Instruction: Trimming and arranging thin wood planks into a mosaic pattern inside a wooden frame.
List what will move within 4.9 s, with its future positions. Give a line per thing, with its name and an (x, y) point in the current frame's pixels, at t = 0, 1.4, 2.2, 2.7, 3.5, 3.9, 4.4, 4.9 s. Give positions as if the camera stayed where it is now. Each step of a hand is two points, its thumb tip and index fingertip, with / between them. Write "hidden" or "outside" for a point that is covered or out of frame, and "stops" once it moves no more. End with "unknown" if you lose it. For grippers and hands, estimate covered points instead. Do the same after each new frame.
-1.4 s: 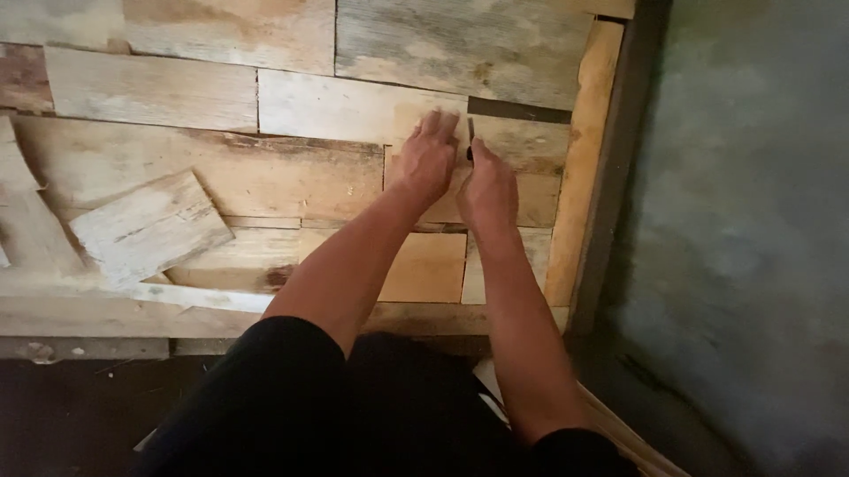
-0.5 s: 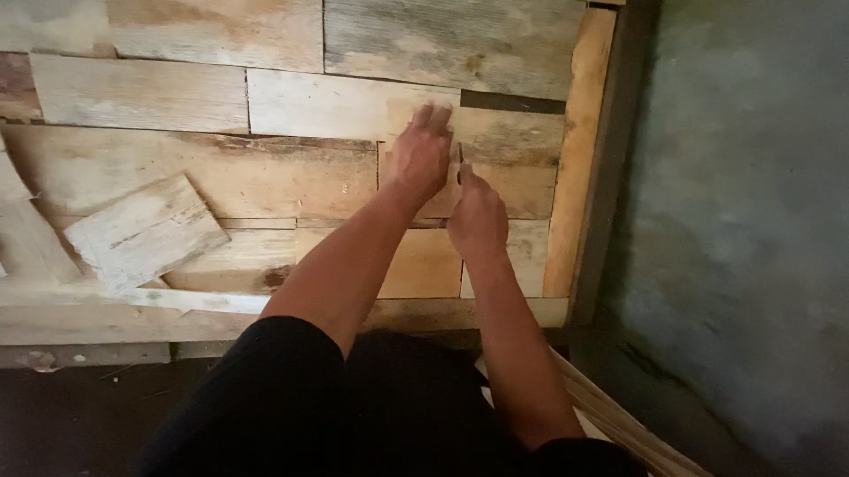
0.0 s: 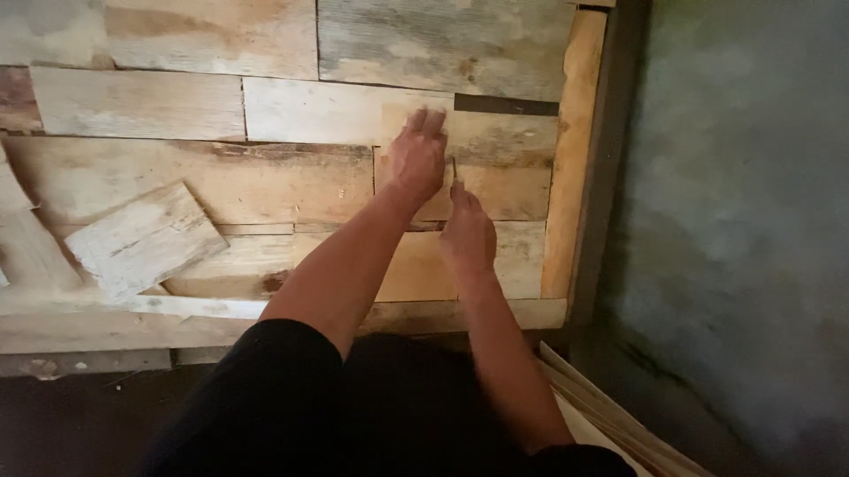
red utility knife: (455, 186) (454, 131) (449, 183) (449, 153) (455, 132) (453, 145) (452, 161) (456, 183)
right hand: (454, 216)/(458, 180) (449, 160)/(461, 124) (464, 208)/(457, 170) (454, 173)/(457, 139) (455, 143)/(468, 118) (454, 158)/(461, 145) (461, 191)/(463, 165) (456, 203)/(464, 176)

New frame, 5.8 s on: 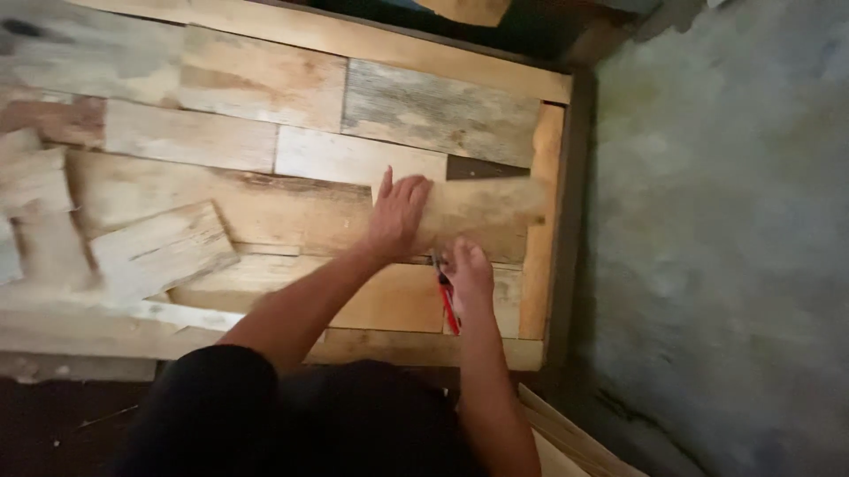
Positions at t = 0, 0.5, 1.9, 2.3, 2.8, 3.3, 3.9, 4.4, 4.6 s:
red utility knife: (447, 297) hidden (405, 303) stops
tan plank with dark grain: (488, 208) (436, 231) (358, 211) (363, 217) (361, 219) (369, 222) (407, 218) (413, 222) (422, 226)
small tan wood offcut: hidden hidden hidden hidden hidden hidden (247, 289) (180, 323) (180, 323)
left hand: (433, 239)/(424, 180) (371, 261)/(302, 230) (282, 253)/(289, 254) (284, 249)/(286, 242) (283, 251)/(290, 240) (292, 250)/(297, 249) (295, 253)/(270, 250) (349, 237)/(349, 235) (371, 236)/(375, 235)
right hand: (462, 240)/(452, 244) (427, 225)/(424, 224) (346, 224)/(352, 221) (362, 221)/(363, 213) (357, 230)/(356, 221) (353, 240)/(359, 232) (378, 232)/(382, 233) stops

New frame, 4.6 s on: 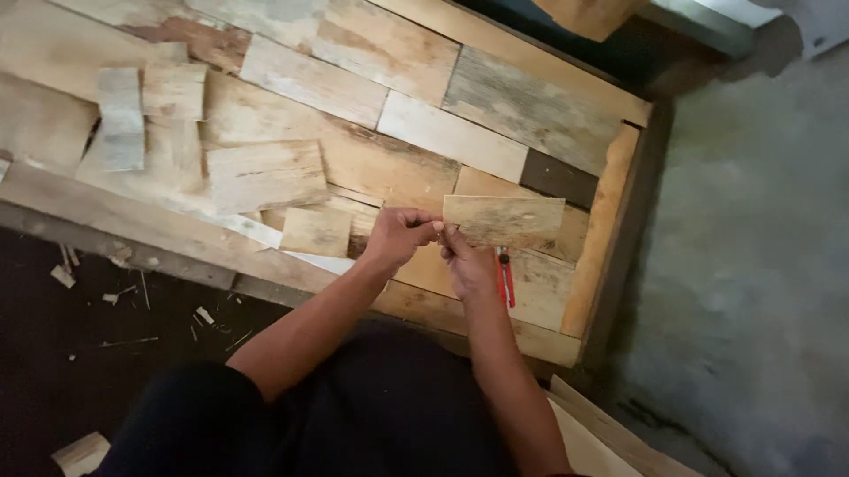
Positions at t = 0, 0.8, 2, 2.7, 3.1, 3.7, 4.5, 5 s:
tan plank with dark grain: (504, 220) (516, 228) (501, 201) (502, 203) (503, 205) (505, 206) (509, 205) (515, 204)
left hand: (438, 225)/(440, 225) (461, 213)/(459, 220) (449, 185)/(441, 194) (457, 195)/(455, 197) (452, 197)/(454, 196) (460, 197)/(459, 196) (448, 219)/(459, 210) (454, 228)/(468, 210)
right hand: (446, 226)/(450, 222) (479, 232)/(471, 236) (505, 223)/(508, 228) (507, 229)/(523, 212) (509, 232)/(522, 213) (509, 233)/(524, 213) (515, 233)/(527, 215) (485, 228)/(490, 206)

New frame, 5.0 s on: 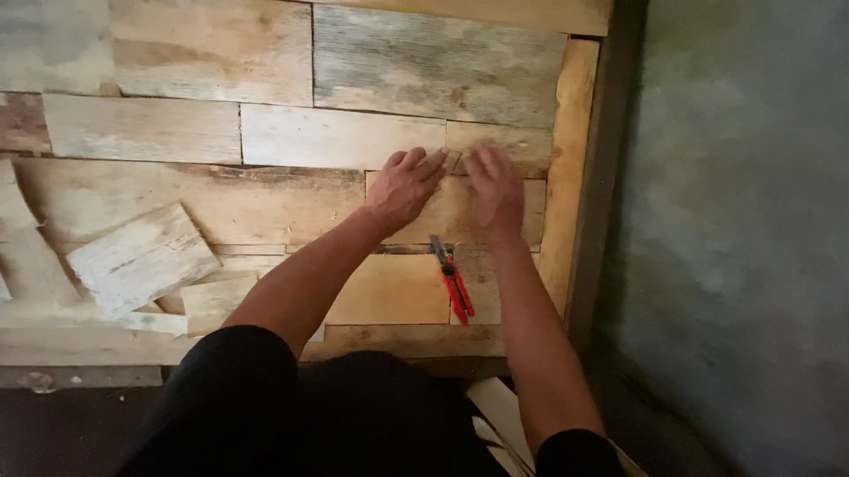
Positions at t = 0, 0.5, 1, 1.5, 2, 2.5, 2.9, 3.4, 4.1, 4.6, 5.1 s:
tan plank with dark grain: (499, 146) (499, 146) (499, 145) (498, 143) (482, 156) (475, 150) (474, 148) (476, 143) stops
left hand: (433, 190)/(443, 166) (433, 195)/(448, 163) (428, 194)/(446, 169) (429, 193)/(449, 167) (436, 180)/(448, 166) (444, 171)/(438, 116) (451, 168)/(446, 116) (451, 169)/(450, 122) stops
right hand: (469, 181)/(469, 155) (466, 180)/(463, 155) (469, 182)/(463, 151) (474, 180)/(477, 141) (529, 162)/(551, 141) (532, 160)/(546, 137) (533, 165)/(545, 142) (516, 168)/(550, 163) (513, 174)/(544, 175) (511, 187)/(517, 152) (516, 179)/(517, 153)

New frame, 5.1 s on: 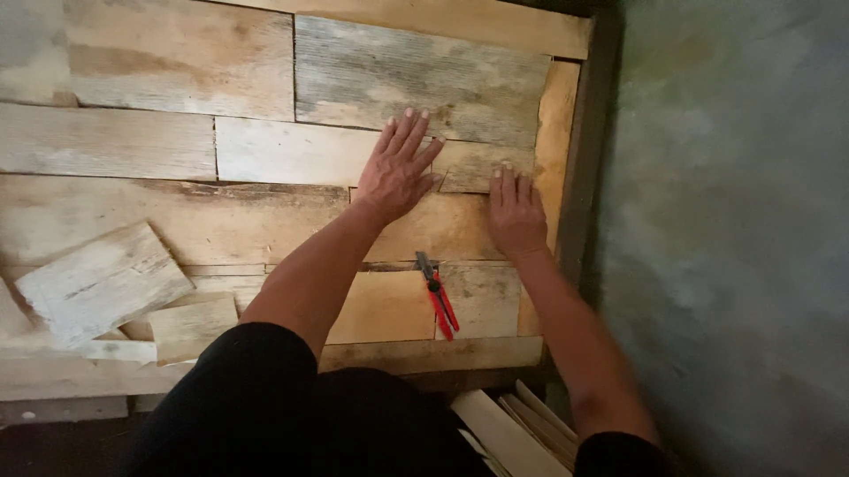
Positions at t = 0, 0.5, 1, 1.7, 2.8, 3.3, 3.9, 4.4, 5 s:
red utility knife: (438, 297) (438, 297) (438, 297) (438, 297) (438, 297) (429, 248) (246, 246) (58, 292) outside
tan plank with dark grain: (482, 167) (453, 149) stops
left hand: (437, 180)/(440, 137) (437, 176)/(442, 133) (439, 172)/(442, 128) (428, 171)/(426, 130) (315, 148)/(275, 99) (162, 270)/(102, 259) (143, 279)/(117, 253) (8, 253)/outside outside
right hand: (498, 196)/(501, 171) (496, 192)/(501, 170) (483, 139)/(504, 100) (429, 78)/(458, 27) (451, 232)/(470, 217) (458, 236)/(481, 222) (364, 183)/(377, 161) (290, 191)/(299, 162) (103, 260)/(32, 213)

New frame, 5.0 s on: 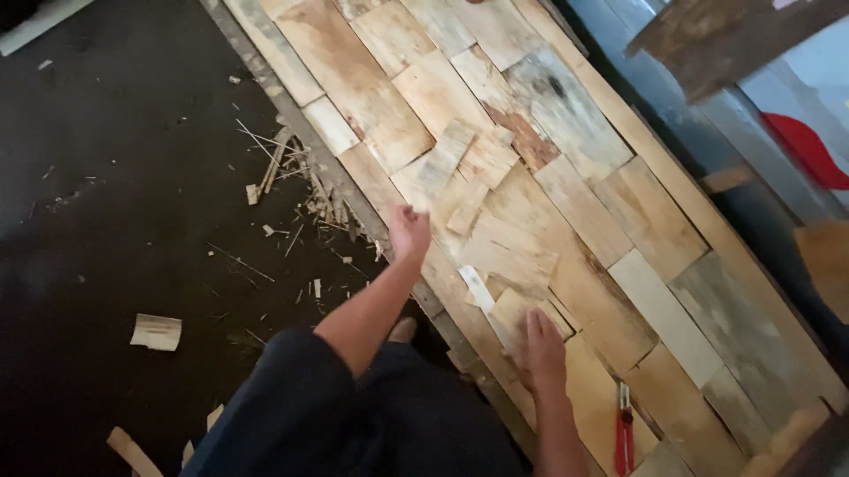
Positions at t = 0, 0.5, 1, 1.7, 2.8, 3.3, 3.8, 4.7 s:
small tan wood offcut: (515, 318) (517, 307) (531, 298) (503, 252) (411, 241) (444, 226) (401, 236) (351, 229)
wide whitish wood piece: (509, 253) (509, 253) (509, 253) (509, 253) (509, 253) (509, 253) (509, 253) (495, 337)
long white wood strip: (482, 294) (482, 294) (482, 294) (482, 294) (482, 294) (465, 369) (507, 299) hidden
short gray wood slat: (444, 158) (444, 158) (444, 158) (455, 229) (435, 211) (470, 201) (422, 205) (369, 192)
squarish pale wood piece: (488, 160) (488, 160) (488, 160) hidden (422, 251) (455, 241) (408, 252) (357, 247)
left hand: (423, 212)/(408, 206) (388, 290)/(380, 287) (415, 280)/(410, 277) (426, 245)/(412, 236) (425, 235)/(432, 231) (459, 224)/(461, 225) (410, 231)/(407, 232) (364, 224)/(368, 220)
right hand: (508, 351)/(530, 309) (516, 344)/(527, 314) (548, 328)/(558, 334) (507, 250)/(518, 257) (486, 344)/(507, 330) (453, 388)/(471, 379) (491, 339)/(510, 329) (526, 336)/(532, 331)

